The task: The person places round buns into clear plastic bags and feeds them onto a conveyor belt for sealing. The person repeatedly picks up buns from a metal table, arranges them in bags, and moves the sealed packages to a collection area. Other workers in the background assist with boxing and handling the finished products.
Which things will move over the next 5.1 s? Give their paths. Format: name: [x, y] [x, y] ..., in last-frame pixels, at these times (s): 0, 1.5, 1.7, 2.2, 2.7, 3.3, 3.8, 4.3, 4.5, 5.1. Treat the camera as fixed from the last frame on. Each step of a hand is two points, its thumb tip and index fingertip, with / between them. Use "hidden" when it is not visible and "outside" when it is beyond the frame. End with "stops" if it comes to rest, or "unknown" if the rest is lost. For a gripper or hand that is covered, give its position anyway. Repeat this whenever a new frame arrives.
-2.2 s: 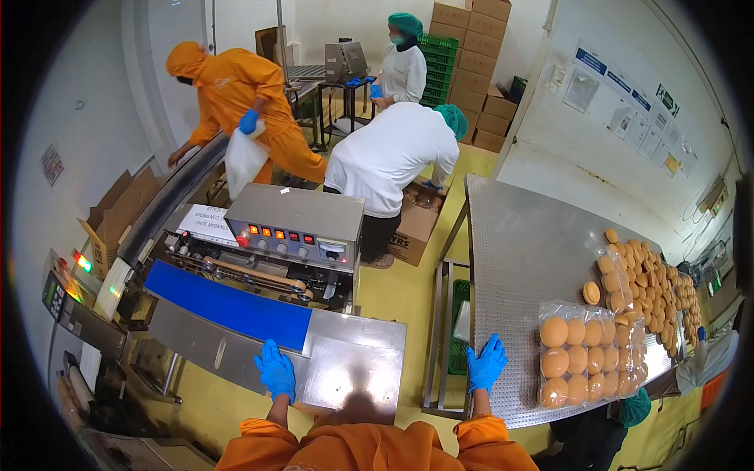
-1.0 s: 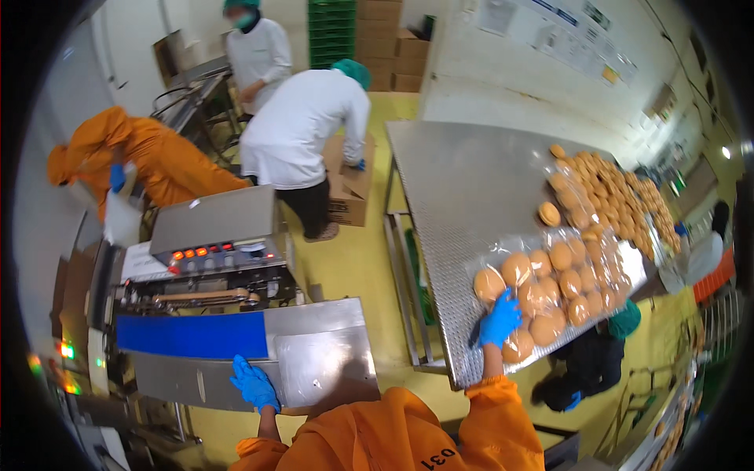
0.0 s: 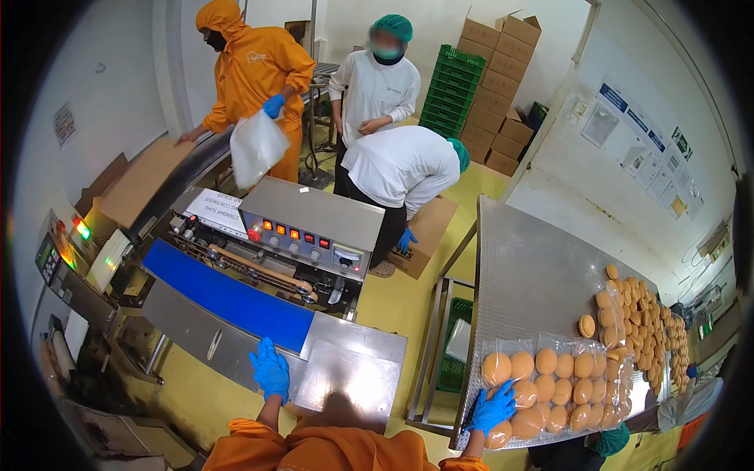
left hand: [280, 357]/[266, 339] [283, 360]/[275, 342] [265, 365]/[260, 347] [220, 367]/[216, 350] [218, 365]/[215, 349] [216, 361]/[215, 346] [216, 361]/[215, 345] [216, 360]/[214, 344] [216, 360]/[215, 344] [273, 357]/[282, 346]
right hand: [483, 393]/[514, 382] [386, 373]/[410, 363] [391, 371]/[411, 361] [328, 256]/[339, 229] [347, 245]/[336, 216] [350, 242]/[339, 216] [350, 244]/[340, 218] [344, 244]/[339, 218] [329, 245]/[334, 224] [434, 371]/[451, 361]

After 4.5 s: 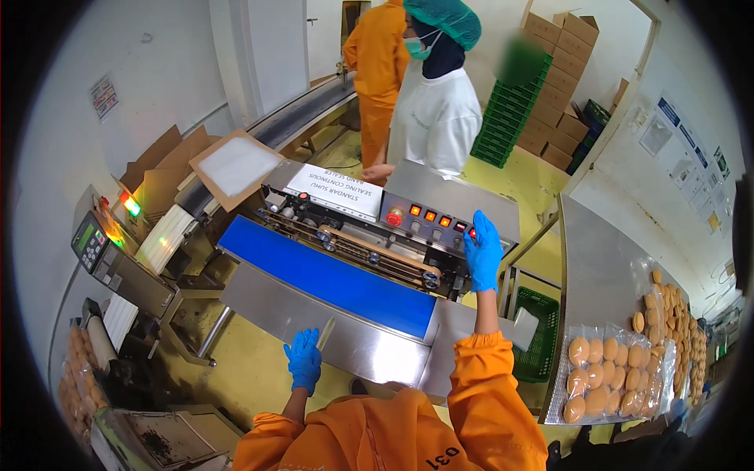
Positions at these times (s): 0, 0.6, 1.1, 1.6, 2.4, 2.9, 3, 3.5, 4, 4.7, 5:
clear bag of six buns: [586, 379] [586, 379] [577, 386] [553, 368] [456, 360] [464, 356] [465, 355] [439, 344] [411, 329] [352, 309] [328, 300]
left hand: [315, 350]/[314, 332] [394, 345]/[404, 333] [538, 350]/[539, 355] [537, 330]/[539, 336] [441, 299]/[440, 300] [443, 302]/[447, 303] [442, 301]/[445, 304] [406, 286]/[408, 287] [376, 280]/[377, 280] [328, 308]/[319, 301] [306, 300]/[304, 298]
right hand: [469, 234]/[477, 215] [533, 352]/[545, 343] [551, 386]/[576, 379] [558, 328]/[552, 333] [491, 305]/[483, 310] [507, 306]/[500, 311] [507, 309]/[500, 313] [480, 295]/[475, 303] [458, 292]/[452, 299] [365, 330]/[368, 327] [344, 323]/[345, 321]

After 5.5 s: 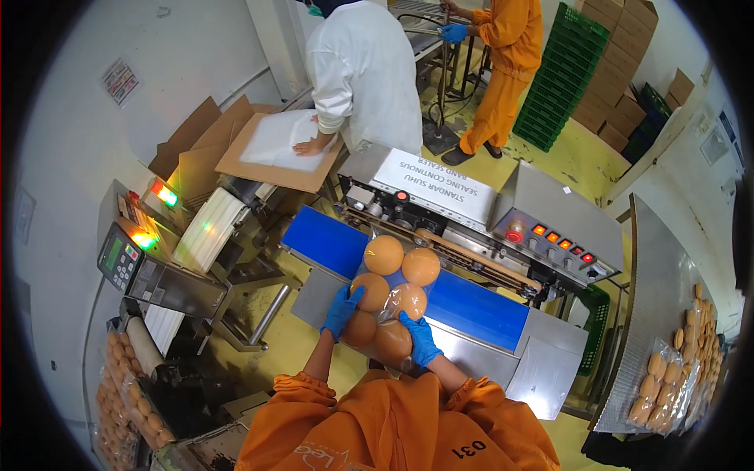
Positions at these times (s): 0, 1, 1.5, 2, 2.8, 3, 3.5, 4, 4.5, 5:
clear bag of six buns: [389, 298] [324, 307] [165, 452] outside hidden hidden hidden hidden hidden hidden
clear bag of six buns: [654, 389] [654, 389] [654, 389] [654, 389] [654, 389] [654, 389] [650, 387] [624, 392] [556, 377] [537, 377]
left hand: [361, 289]/[361, 286] [306, 317]/[307, 310] outside/[159, 457] outside [416, 381]/[416, 359] [486, 385]/[490, 367] [555, 363]/[554, 356] [606, 354]/[608, 359] [551, 307]/[551, 317] [525, 305]/[527, 313]
right hand: [402, 315]/[403, 310] [344, 318]/[341, 317] [313, 353]/[313, 355] [313, 359]/[316, 362] [452, 327]/[444, 328] [565, 338]/[560, 339] [635, 378]/[652, 378] [632, 364]/[635, 368] [581, 339]/[580, 341] [578, 317]/[572, 314]

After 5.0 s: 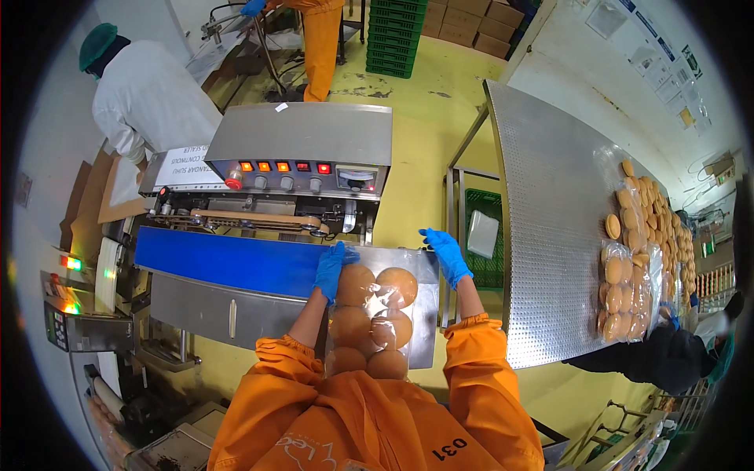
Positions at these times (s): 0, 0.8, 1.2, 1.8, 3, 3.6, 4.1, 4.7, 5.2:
clear bag of six buns: [370, 324] [370, 315] [381, 309] [382, 307] [305, 293] [243, 285] [215, 278] [182, 272] [167, 276]
left hand: [342, 243]/[353, 251] [341, 237]/[345, 239] [350, 241]/[356, 244] [350, 243]/[354, 245] [270, 241]/[273, 241] [232, 285]/[236, 278] [200, 281]/[206, 277] [177, 277]/[184, 275] [164, 283]/[172, 281]
right hand: [426, 238]/[423, 237] [411, 235]/[406, 238] [431, 236]/[424, 239] [429, 236]/[426, 240] [364, 237]/[363, 243] [269, 299]/[276, 291] [236, 293]/[240, 292] [210, 287]/[216, 287] [193, 286]/[201, 286]

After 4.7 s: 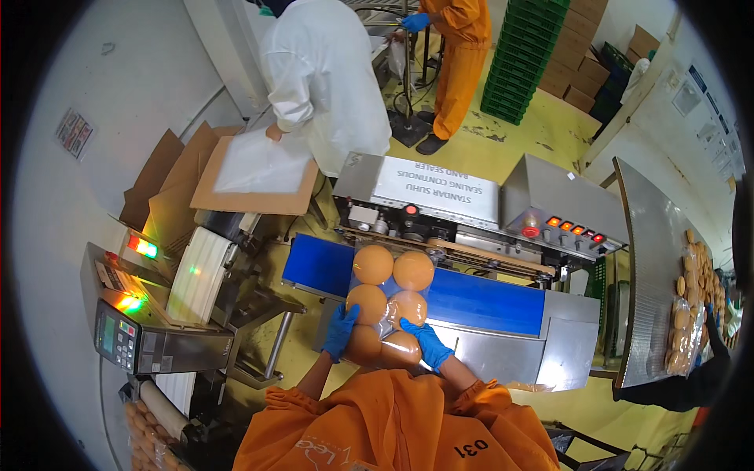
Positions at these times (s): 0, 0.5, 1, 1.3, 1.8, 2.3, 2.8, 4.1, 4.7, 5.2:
clear bag of six buns: [386, 306] [358, 306] [356, 351] [318, 441] hidden hidden hidden hidden hidden hidden
left hand: [357, 306]/[358, 304] [326, 311]/[331, 307] [345, 369]/[342, 360] [324, 450]/[303, 432] unknown
right hand: [404, 322]/[399, 321] [378, 319]/[375, 317] [381, 356]/[377, 355] [385, 377]/[378, 378] [345, 385]/[348, 392] [321, 402]/[324, 406] [323, 405]/[325, 406] [480, 392]/[472, 393] [622, 372]/[617, 372] [656, 345]/[657, 343]

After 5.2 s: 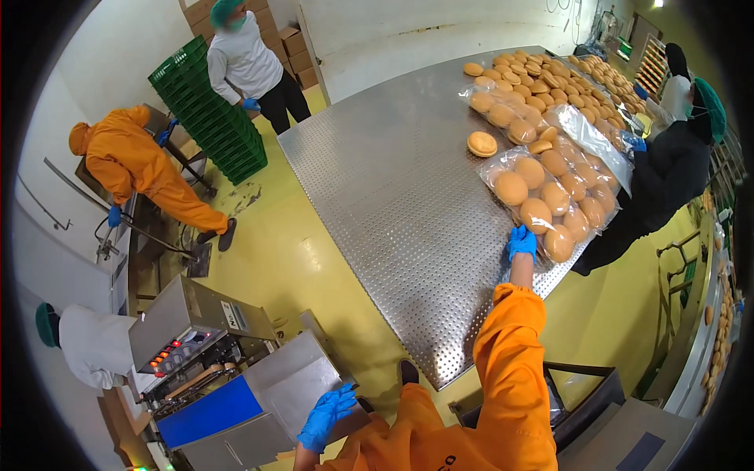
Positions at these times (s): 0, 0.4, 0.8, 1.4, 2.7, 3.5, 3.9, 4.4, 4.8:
clear bag of six buns: [543, 206] [543, 206] [534, 217] [456, 317] [296, 422] [291, 423] [288, 416] [287, 403] [288, 400]
left hand: [337, 393]/[348, 386] [366, 358]/[376, 355] [382, 356]/[392, 352] [381, 297]/[395, 291] [270, 365]/[273, 361] [271, 370]/[273, 371] [265, 366]/[269, 366] [254, 357]/[261, 355] [261, 361]/[266, 359]
right hand: [529, 229]/[525, 227] [524, 228]/[520, 224] [506, 244]/[508, 247] [533, 335]/[537, 331] [374, 412]/[380, 407] [309, 336]/[312, 340] [302, 338]/[306, 343] [309, 313]/[308, 321] [308, 316]/[311, 321]

